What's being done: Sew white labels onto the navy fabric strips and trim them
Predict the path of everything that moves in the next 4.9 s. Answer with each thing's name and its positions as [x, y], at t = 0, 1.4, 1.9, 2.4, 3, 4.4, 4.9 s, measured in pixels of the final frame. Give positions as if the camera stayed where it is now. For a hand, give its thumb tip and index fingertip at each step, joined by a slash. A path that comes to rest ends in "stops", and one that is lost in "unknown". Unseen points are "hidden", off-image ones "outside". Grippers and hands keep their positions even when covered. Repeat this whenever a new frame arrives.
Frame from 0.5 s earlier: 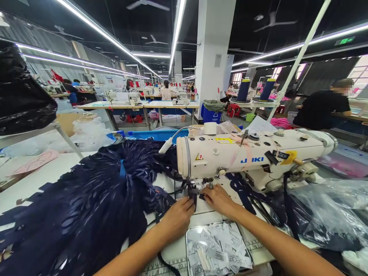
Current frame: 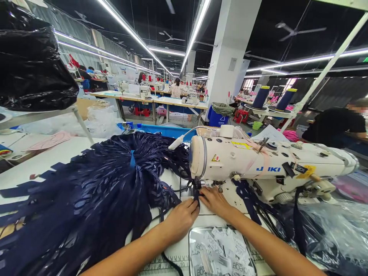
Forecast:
left hand: [193, 215]/[199, 209] [192, 214]/[197, 211] [195, 211]/[199, 207] [196, 208]/[199, 205] [196, 201]/[201, 198] [190, 199]/[199, 197] [187, 206]/[197, 198]
right hand: [202, 196]/[200, 196] [204, 198]/[197, 197] [209, 198]/[199, 194] [209, 196]/[198, 191] [209, 195]/[198, 189] [205, 196]/[199, 196] [203, 198]/[197, 196]

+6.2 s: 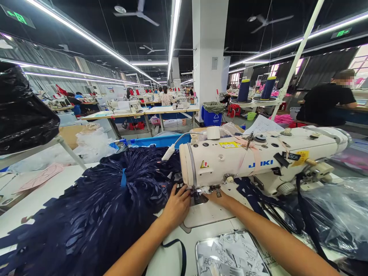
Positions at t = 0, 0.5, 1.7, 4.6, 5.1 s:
navy fabric strip: hidden hidden hidden [188, 195] [198, 200]
left hand: [188, 202]/[193, 198] [184, 197]/[190, 193] [184, 195]/[192, 191] [198, 208]/[205, 213] [194, 219]/[204, 213]
right hand: [196, 188]/[196, 184] [203, 194]/[204, 200] [210, 200]/[199, 197] unknown

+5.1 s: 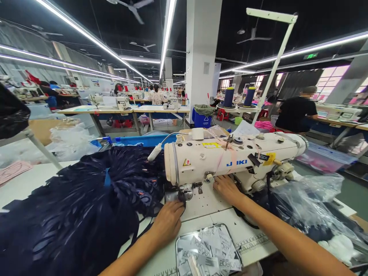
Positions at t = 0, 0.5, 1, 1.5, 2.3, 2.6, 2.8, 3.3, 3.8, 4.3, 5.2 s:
left hand: [176, 218]/[186, 212] [175, 222]/[186, 216] [174, 223]/[184, 218] [175, 223]/[183, 222] [177, 217]/[186, 213] [181, 214]/[187, 209] [181, 213]/[187, 208] [182, 208]/[187, 205] [177, 209]/[187, 206] [175, 207]/[184, 204] [173, 208]/[181, 204]
right hand: [216, 186]/[214, 191] [197, 206]/[194, 208] [188, 202]/[186, 204] [186, 201]/[186, 205] [191, 206]/[183, 204] [196, 201]/[184, 199] [197, 201]/[183, 198] [197, 200]/[184, 197] [190, 199]/[184, 197] [189, 203]/[182, 202] [188, 205]/[182, 203]

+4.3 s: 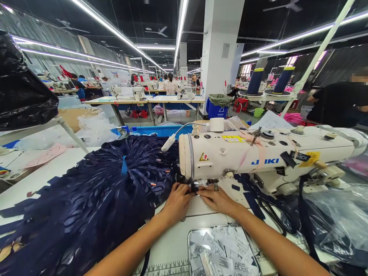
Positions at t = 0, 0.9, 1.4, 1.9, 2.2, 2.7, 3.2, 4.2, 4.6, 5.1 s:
left hand: [188, 198]/[197, 196] [185, 199]/[194, 196] [181, 193]/[193, 191] [184, 190]/[187, 188] [182, 189]/[188, 185] [182, 188]/[189, 184] [182, 186]/[189, 183] [132, 234]/[141, 225] [182, 233]/[170, 242] [189, 224]/[185, 215]

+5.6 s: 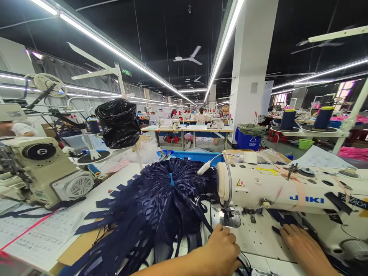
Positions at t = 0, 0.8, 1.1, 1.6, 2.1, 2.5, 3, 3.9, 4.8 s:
navy fabric strip: [240, 259] [235, 243] [238, 243] [236, 241] [236, 238] [236, 240] [237, 236] [238, 232] [229, 214]
left hand: [240, 264]/[232, 257] [223, 233]/[232, 239] [225, 234]/[235, 238] [228, 245]/[235, 240] [230, 243]/[235, 243] [228, 242]/[234, 240] [232, 237]/[235, 232] [233, 230]/[236, 224] [222, 225]/[230, 223]
right hand: [292, 237]/[281, 237] [257, 228]/[254, 229] [252, 229]/[250, 232] [242, 224]/[240, 227] [235, 219]/[235, 227] [237, 228]/[232, 228] [244, 226]/[231, 219] [243, 222]/[230, 215] [238, 225]/[230, 222]

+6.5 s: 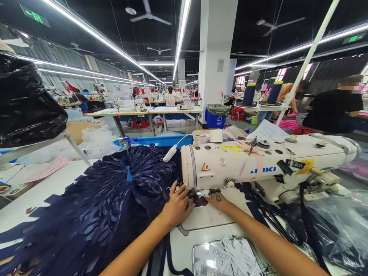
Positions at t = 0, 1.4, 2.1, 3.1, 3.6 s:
navy fabric strip: hidden hidden [169, 265] [191, 223] [197, 203]
left hand: [194, 204]/[192, 203] [186, 198]/[192, 196] [168, 228]/[176, 223] [189, 222]/[193, 230] [194, 223]/[204, 220]

